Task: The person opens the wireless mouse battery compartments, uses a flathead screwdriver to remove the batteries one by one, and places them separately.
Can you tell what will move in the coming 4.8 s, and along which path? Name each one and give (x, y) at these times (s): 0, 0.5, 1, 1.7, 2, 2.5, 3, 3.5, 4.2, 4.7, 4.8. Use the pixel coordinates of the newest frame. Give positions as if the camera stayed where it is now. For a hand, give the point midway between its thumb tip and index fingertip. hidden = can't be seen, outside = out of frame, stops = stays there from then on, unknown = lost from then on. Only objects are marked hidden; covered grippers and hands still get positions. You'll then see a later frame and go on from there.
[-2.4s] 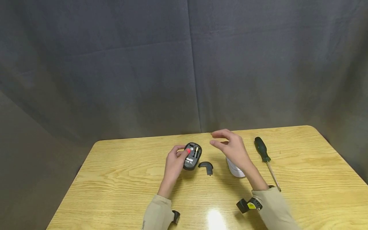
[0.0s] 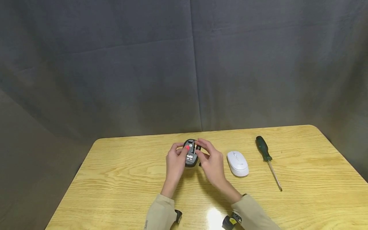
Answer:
slim black and copper battery: (194, 148) (195, 149) (198, 150) (200, 150) (198, 150) (196, 149) (197, 150) (199, 149) (203, 152) (202, 163) (202, 165)
right hand: (197, 143) (198, 144) (201, 145) (201, 143) (201, 143) (195, 146) (196, 147) (199, 142) (202, 143) (200, 152) (200, 155)

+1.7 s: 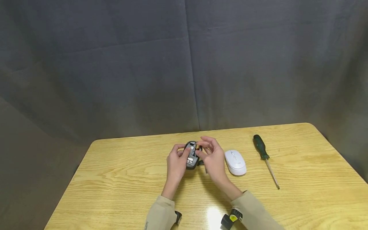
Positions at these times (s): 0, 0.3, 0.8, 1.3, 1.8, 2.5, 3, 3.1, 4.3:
black wireless mouse: (191, 155) (191, 155) (188, 155) (191, 155) (192, 156) (186, 154) (184, 155) (184, 156) (181, 164)
slim black and copper battery: (197, 149) (195, 149) (193, 149) (195, 150) (197, 149) (200, 152) (200, 163) (200, 165) (199, 173)
left hand: (189, 145) (188, 145) (186, 144) (188, 145) (189, 146) (183, 143) (182, 144) (182, 145) (179, 154)
right hand: (198, 143) (198, 142) (193, 146) (193, 146) (196, 142) (200, 143) (198, 152) (198, 154) (196, 167)

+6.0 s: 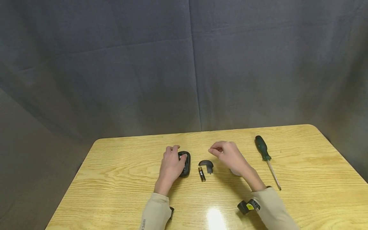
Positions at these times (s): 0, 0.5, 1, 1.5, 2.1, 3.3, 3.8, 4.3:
left hand: (183, 148) (195, 148) (206, 151) (215, 155) (228, 157) (233, 159) stops
right hand: (209, 149) (220, 146) (232, 153) (235, 158) (235, 155) (235, 159) stops

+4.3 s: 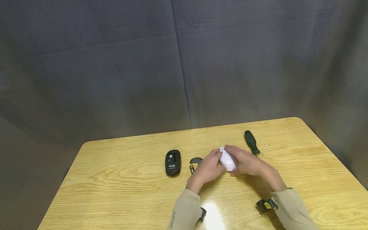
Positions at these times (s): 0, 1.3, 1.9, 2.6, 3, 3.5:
white wireless mouse: (228, 159) (223, 156) (223, 156) stops
left hand: (223, 156) (219, 149) (219, 149) (218, 148) (217, 148) (217, 145)
right hand: (225, 157) (223, 144) (223, 145) (222, 144) stops

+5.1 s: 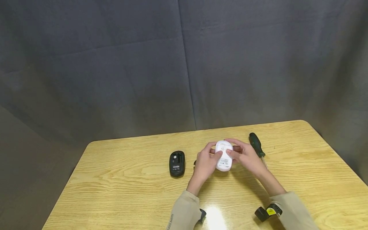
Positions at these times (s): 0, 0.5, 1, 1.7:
white battery cover: (227, 145) (228, 142) (230, 140) (245, 138)
right hand: (224, 143) (225, 142) (228, 140) (241, 137)

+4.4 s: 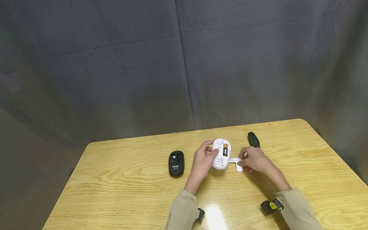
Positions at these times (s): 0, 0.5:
right hand: (236, 161) (241, 150)

